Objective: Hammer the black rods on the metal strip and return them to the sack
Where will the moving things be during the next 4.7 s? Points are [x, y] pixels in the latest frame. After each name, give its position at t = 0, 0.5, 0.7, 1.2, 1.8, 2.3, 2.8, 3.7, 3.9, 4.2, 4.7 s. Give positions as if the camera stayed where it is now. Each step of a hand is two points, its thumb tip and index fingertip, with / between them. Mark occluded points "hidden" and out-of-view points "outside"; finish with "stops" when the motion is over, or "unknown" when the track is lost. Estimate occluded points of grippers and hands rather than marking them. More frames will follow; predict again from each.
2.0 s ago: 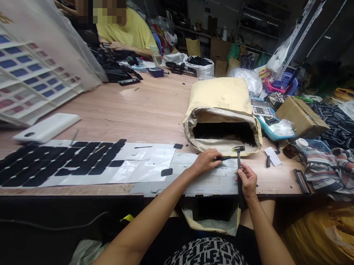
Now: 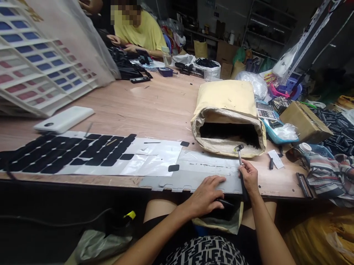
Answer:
small hammer with black grip: [242, 171] [241, 171] [242, 170] [242, 171] [242, 178] [237, 179] [242, 163] stops
left hand: [223, 210]/[223, 202] [213, 137]/[211, 137] [211, 138]/[210, 137] [224, 155]/[225, 153] [225, 161]/[225, 159] [225, 161]/[225, 158] [225, 161]/[225, 158] [227, 192]/[226, 185] [219, 141]/[222, 139] [209, 134]/[211, 133] [213, 136]/[212, 135]
right hand: [240, 166]/[239, 160] [240, 166]/[239, 161] [240, 166]/[239, 161] [240, 166]/[239, 161] [239, 173]/[237, 167] [234, 175]/[232, 167] [240, 159]/[239, 154] stops

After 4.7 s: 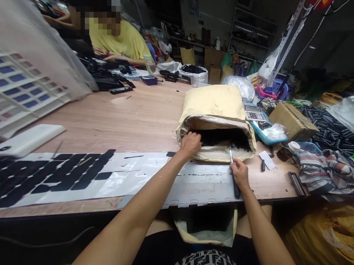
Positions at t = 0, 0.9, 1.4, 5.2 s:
small hammer with black grip: [233, 168] [235, 179] [233, 185] [233, 170]
left hand: [201, 142]/[201, 141] [218, 168]/[218, 165] [218, 168]/[219, 164] unknown
right hand: [231, 163]/[230, 158] [232, 175]/[230, 169] [228, 181]/[227, 172] [231, 166]/[229, 162]

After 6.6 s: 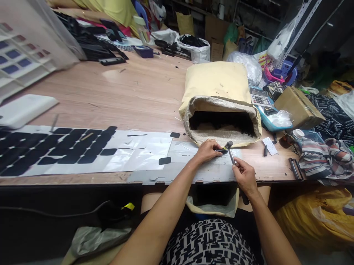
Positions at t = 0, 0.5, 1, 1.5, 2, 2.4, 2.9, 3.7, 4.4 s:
small hammer with black grip: [236, 169] [232, 171] [240, 153] [240, 154] [239, 154] [239, 155] [239, 155] [236, 172] [240, 151]
left hand: [221, 154]/[222, 151] [222, 154]/[220, 152] [222, 155]/[222, 154] [219, 196]/[220, 187] [224, 124]/[219, 126] [220, 123]/[217, 123] [221, 155]/[220, 151] stops
right hand: [233, 166]/[231, 158] [228, 166]/[226, 160] [238, 148]/[237, 145] [238, 149]/[237, 145] [238, 149]/[237, 146] [238, 149]/[236, 146] [238, 149]/[237, 146] [233, 167]/[231, 161] [238, 148]/[237, 142]

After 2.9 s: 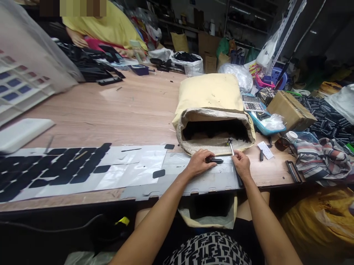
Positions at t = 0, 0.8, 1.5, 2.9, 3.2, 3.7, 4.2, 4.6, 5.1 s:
small hammer with black grip: [235, 160] [231, 179] [235, 157] [232, 158] [231, 158] [235, 158] [230, 176] [226, 175] [233, 155]
black rod bunch: hidden hidden hidden hidden [215, 142] [217, 158] [214, 157] [213, 157] [216, 162]
left hand: [216, 163]/[215, 159] [215, 161]/[215, 159] [215, 161]/[215, 160] [217, 133]/[214, 133] [216, 145]/[215, 142] [216, 160]/[216, 157] [216, 159]/[217, 157] [215, 159]/[216, 157] [216, 166]/[215, 163]
right hand: [233, 155]/[232, 152] [228, 174]/[226, 168] [233, 154]/[231, 148] [231, 155]/[230, 150] [230, 155]/[229, 150] [232, 154]/[230, 152] [228, 171]/[224, 166] [223, 170]/[220, 166] [231, 153]/[230, 148]

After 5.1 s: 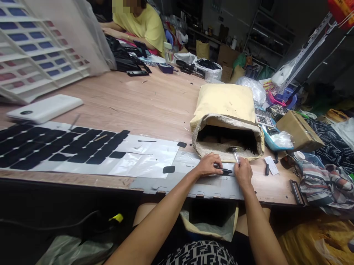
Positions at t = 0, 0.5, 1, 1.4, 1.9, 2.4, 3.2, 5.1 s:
small hammer with black grip: [240, 166] [239, 167] [238, 167] [237, 167] [237, 168] [239, 178] [231, 187] [238, 166]
black rod bunch: [223, 169] [217, 206] hidden hidden hidden hidden hidden hidden
left hand: [223, 173]/[222, 170] [214, 215]/[217, 207] [222, 142]/[217, 143] [220, 139]/[215, 142] [223, 169]/[222, 165] [222, 167]/[222, 164] [221, 167]/[221, 165] [221, 141]/[216, 141]
right hand: [238, 163]/[237, 158] [238, 164]/[237, 159] [237, 164]/[236, 160] [237, 165]/[236, 160] [237, 165]/[236, 160] [238, 173]/[235, 167] [228, 180]/[225, 174] [238, 163]/[237, 160]

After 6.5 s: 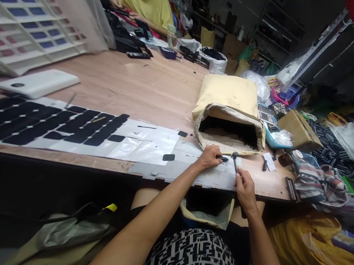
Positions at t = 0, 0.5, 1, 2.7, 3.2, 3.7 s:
small hammer with black grip: [238, 182] [234, 180] [242, 155] [237, 154] stops
black rod bunch: hidden hidden hidden hidden [212, 135] [223, 157]
left hand: [221, 160]/[223, 159] [219, 159]/[222, 159] [219, 160]/[222, 159] [207, 134]/[201, 129] [213, 140]/[211, 138] [222, 160]/[222, 156]
right hand: [238, 173]/[235, 167] [233, 172]/[231, 164] [241, 153]/[240, 148] [237, 153]/[237, 150] stops

